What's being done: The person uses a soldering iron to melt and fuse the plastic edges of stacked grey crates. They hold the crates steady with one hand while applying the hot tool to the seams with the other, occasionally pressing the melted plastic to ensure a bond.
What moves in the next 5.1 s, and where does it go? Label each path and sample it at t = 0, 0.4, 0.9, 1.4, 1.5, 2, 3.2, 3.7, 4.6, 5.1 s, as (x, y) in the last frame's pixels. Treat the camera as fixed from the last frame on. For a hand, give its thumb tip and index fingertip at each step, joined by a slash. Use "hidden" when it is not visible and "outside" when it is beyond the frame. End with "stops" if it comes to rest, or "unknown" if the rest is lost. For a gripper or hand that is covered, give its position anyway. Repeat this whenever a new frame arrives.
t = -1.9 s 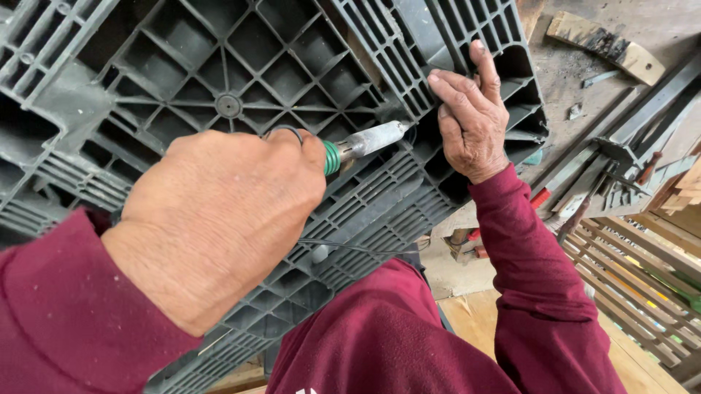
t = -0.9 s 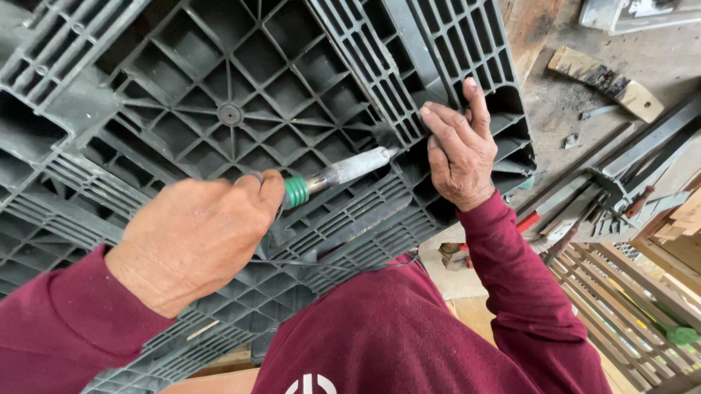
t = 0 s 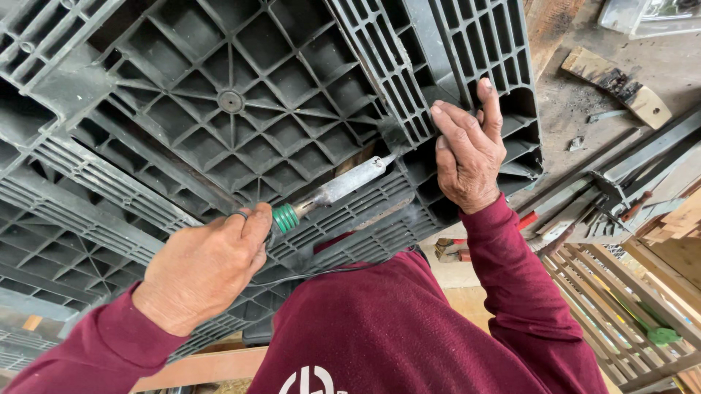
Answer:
soldering iron with green and black handle: (307, 207) (318, 225) (329, 242) (325, 242) (316, 229) (330, 171) (320, 145) (319, 149) (312, 181) (313, 203)
left hand: (263, 247)/(260, 209) (289, 270)/(281, 233) (313, 288)/(299, 252) (306, 283)/(293, 246) (287, 275)/(280, 235) (258, 204)/(269, 179) (254, 161)/(274, 133) (258, 170)/(272, 139) (248, 209)/(266, 173) (273, 240)/(267, 207)
right hand: (447, 135)/(434, 111) (451, 136)/(437, 111) (453, 136)/(437, 111) (451, 134)/(435, 108) (451, 134)/(436, 107) (454, 135)/(439, 108) (456, 128)/(452, 96) (455, 125)/(451, 94) (457, 119)/(449, 89) (460, 118)/(452, 87)

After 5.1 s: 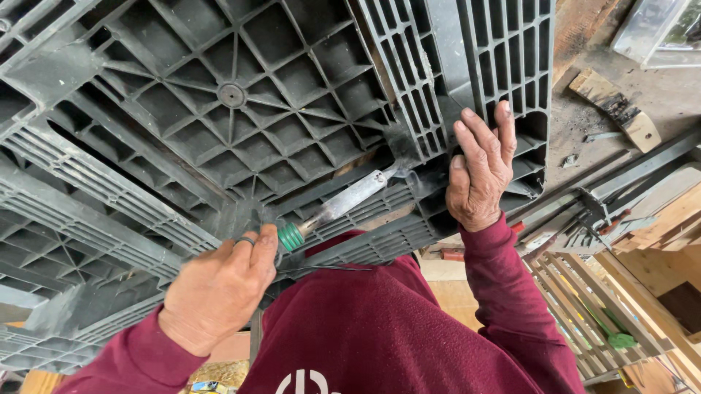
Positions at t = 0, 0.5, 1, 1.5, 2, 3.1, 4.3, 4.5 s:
soldering iron with green and black handle: (310, 225) (315, 236) (314, 236) (317, 240) (433, 295) (417, 286) (444, 279) (437, 283)
left hand: (266, 261)/(263, 227) (286, 277)/(278, 240) (284, 278)/(275, 239) (285, 286)/(277, 249) (397, 342)/(393, 319) (339, 262)/(299, 240) (364, 218)/(334, 201) (365, 215)/(336, 197)
right hand: (463, 155)/(458, 124) (462, 152)/(457, 120) (464, 152)/(458, 120) (480, 164)/(481, 119) (411, 323)/(395, 288) (432, 324)/(411, 311) (462, 343)/(473, 297) (463, 345)/(464, 308)

